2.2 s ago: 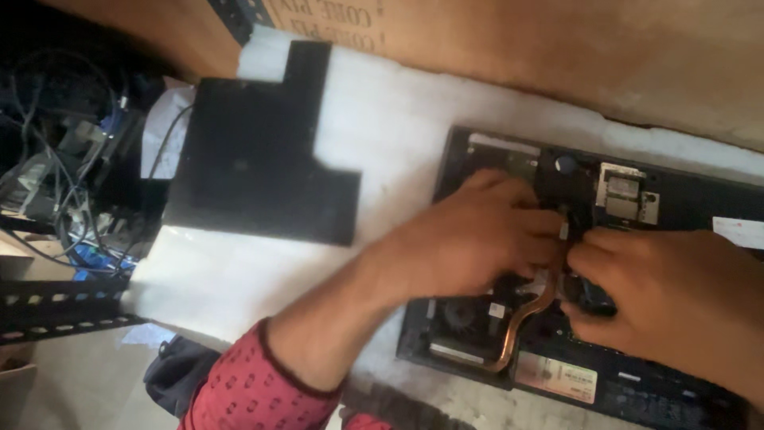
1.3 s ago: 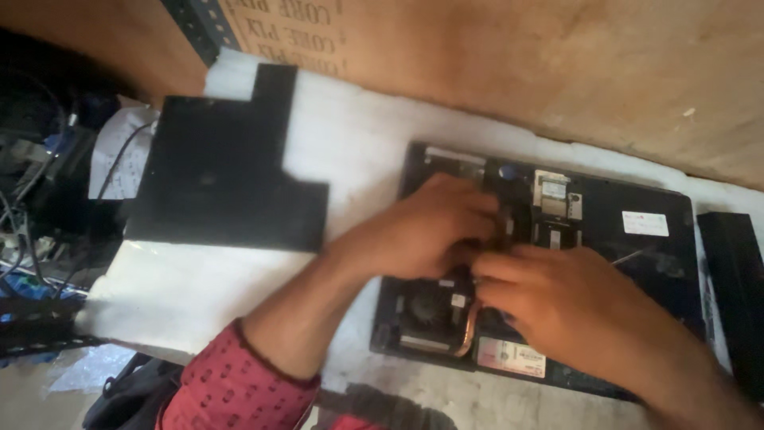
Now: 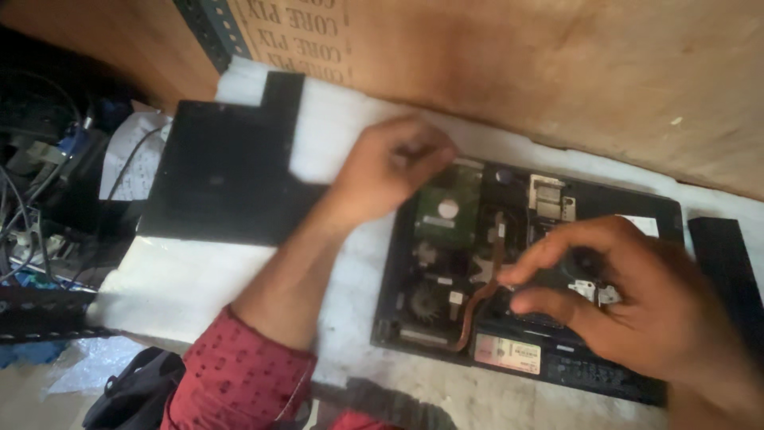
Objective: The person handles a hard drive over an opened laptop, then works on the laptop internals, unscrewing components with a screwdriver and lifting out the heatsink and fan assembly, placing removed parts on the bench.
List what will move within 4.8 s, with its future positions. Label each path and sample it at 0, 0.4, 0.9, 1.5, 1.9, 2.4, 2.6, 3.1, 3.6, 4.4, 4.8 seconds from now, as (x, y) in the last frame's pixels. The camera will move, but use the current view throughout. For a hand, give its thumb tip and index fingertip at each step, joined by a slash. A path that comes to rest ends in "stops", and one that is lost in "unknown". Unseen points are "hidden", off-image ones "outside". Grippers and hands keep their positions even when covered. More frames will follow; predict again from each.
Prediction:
dark-handled screwdriver: (573, 265) (528, 273) (493, 308) (476, 318) (457, 329) (442, 328) (436, 327) (420, 326) (423, 323) (399, 318) hidden
left hand: (449, 159)/(449, 154) (445, 150)/(441, 146) (446, 152)/(442, 150) (447, 153)/(443, 152) (448, 151)/(444, 151) (444, 143)/(440, 143) (443, 142)/(453, 129) (396, 311)/(400, 290) (407, 306)/(405, 287) (423, 309)/(430, 275) (396, 316)/(394, 294)
right hand: (525, 300)/(543, 249) (492, 286)/(506, 242) (458, 320)/(491, 305) (435, 341)/(464, 306) (416, 343)/(446, 310) (384, 325)/(400, 299) (388, 294)/(393, 271) (388, 332)/(411, 315) (399, 324)/(397, 301) (385, 321)/(383, 301) (398, 346)/(403, 331)

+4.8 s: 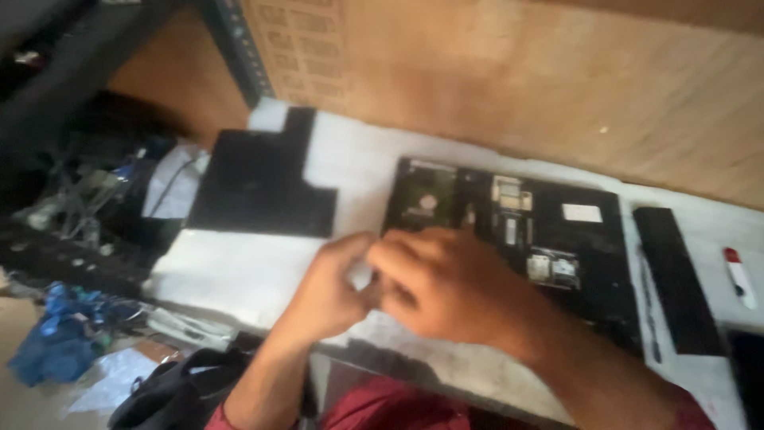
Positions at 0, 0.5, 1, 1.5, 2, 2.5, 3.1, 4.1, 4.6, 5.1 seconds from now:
dark-handled screwdriver: hidden hidden hidden hidden hidden hidden (401, 260) (474, 204) (492, 195) (506, 193)
left hand: (386, 282)/(384, 264) (373, 295)/(382, 271) (381, 286)/(386, 270) (388, 289)/(388, 274) (392, 292)/(393, 272) (394, 285)/(397, 268) (384, 295)/(388, 278) (379, 294)/(383, 291) (378, 289)/(393, 279) (382, 285)/(392, 276)
right hand: (383, 283)/(385, 269) (368, 289)/(353, 272) (372, 285)/(356, 262) (369, 278)/(360, 260) (377, 279)/(372, 260) (379, 274)/(375, 256) (388, 260)/(382, 238) (463, 205)/(466, 176) (475, 195)/(481, 175) (480, 192)/(487, 178)

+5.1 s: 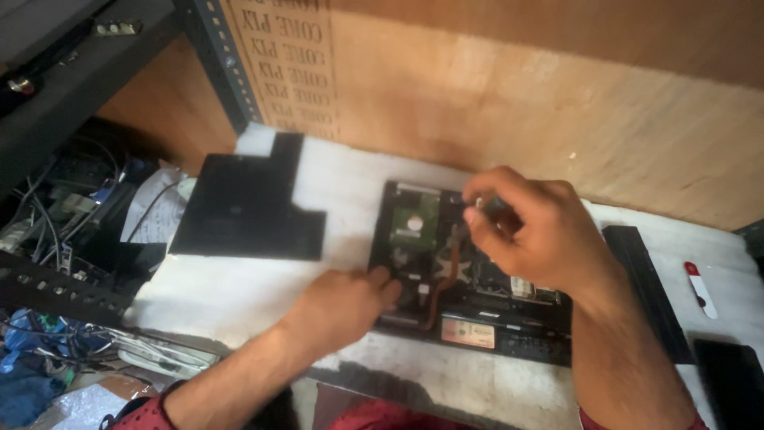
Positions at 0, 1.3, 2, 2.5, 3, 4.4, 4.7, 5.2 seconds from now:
dark-handled screwdriver: (489, 215) (450, 240) (450, 242) (442, 241) (446, 231) (447, 238) (441, 238) (444, 229)
left hand: (372, 306)/(381, 297) (369, 306)/(375, 300) (373, 300)/(376, 298) (373, 309)/(374, 306) (365, 301)/(367, 298) (443, 260)/(455, 237) (448, 263)/(457, 244) (446, 264)/(453, 229)
right hand: (466, 215)/(472, 201) (439, 242)/(439, 232) (436, 254)/(438, 238) (433, 249)/(424, 230) (432, 242)/(427, 226) (434, 245)/(432, 233) (421, 240)/(426, 229) (428, 232)/(431, 226)

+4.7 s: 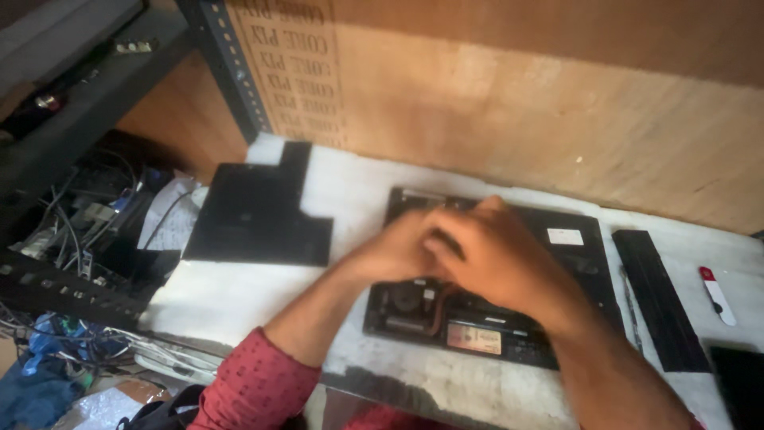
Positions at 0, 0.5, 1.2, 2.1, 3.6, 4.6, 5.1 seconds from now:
dark-handled screwdriver: (444, 244) (447, 235) (451, 249) (455, 239) (520, 205) (508, 200) (505, 257)
left hand: (453, 269)/(462, 250) (450, 270)/(457, 235) (444, 272)/(448, 262) (454, 268)/(453, 245) (373, 251)/(371, 248) (417, 320)/(404, 284) (435, 327)/(407, 280)
right hand: (424, 246)/(429, 235) (432, 238)/(434, 232) (438, 256)/(432, 241) (436, 251)/(433, 223) (511, 195)/(522, 184) (496, 208)/(509, 186) (503, 270)/(512, 257)

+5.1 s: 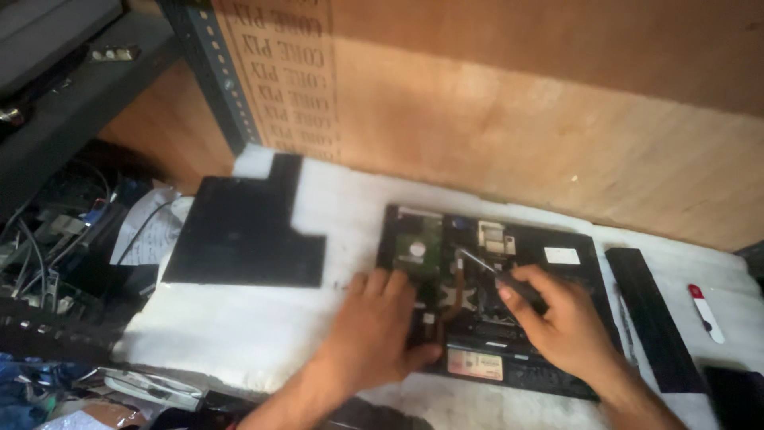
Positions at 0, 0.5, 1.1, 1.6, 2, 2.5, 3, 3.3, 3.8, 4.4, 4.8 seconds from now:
dark-handled screwdriver: (504, 278) (503, 281) (492, 328) (497, 321) (503, 316) (491, 311) (408, 283) (402, 279) (458, 259) stops
black laptop cooling fan: (421, 322) (415, 326) (410, 327) (416, 318) (416, 278) (417, 268) (385, 257) (382, 259) stops
left hand: (434, 353)/(404, 302) (403, 316)/(403, 296) (406, 307)/(409, 291) (414, 296)/(420, 283) (402, 261)/(410, 255) (401, 253)/(410, 237) (386, 266)/(414, 242) stops
right hand: (502, 292)/(510, 278) (500, 295)/(507, 283) (469, 322)/(475, 316) (475, 313)/(473, 313) (478, 308)/(476, 313) (470, 307)/(461, 297) (402, 292)/(401, 276) (396, 290)/(399, 276) (406, 291)/(403, 286) (412, 296)/(402, 283) (414, 297)/(405, 284)

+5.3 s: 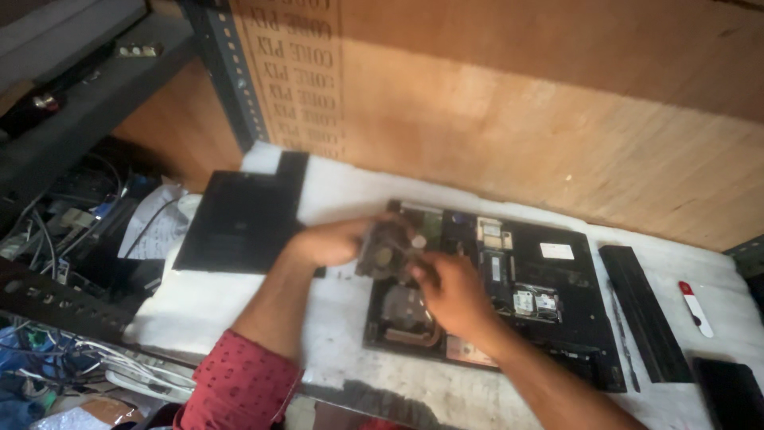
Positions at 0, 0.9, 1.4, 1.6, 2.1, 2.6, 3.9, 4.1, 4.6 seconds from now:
dark-handled screwdriver: (423, 268) (455, 249) (422, 262) (486, 252) (516, 276) (503, 293) (527, 270) stops
black laptop cooling fan: (384, 252) (372, 271) (374, 265) (353, 208) (346, 204) (339, 201) stops
left hand: (389, 260)/(413, 242) (383, 256)/(399, 249) (384, 247)/(398, 236) (363, 195)/(363, 171) (345, 182)/(354, 166) (408, 252)/(401, 246) (416, 311)/(415, 309) (397, 292)/(393, 289) (175, 154)/(147, 150)
right hand: (413, 271)/(411, 264) (418, 286)/(405, 268) (421, 267)/(418, 251) (459, 248)/(458, 240) (499, 276)/(499, 263) (486, 288)/(486, 275) (511, 267)/(515, 265) stops

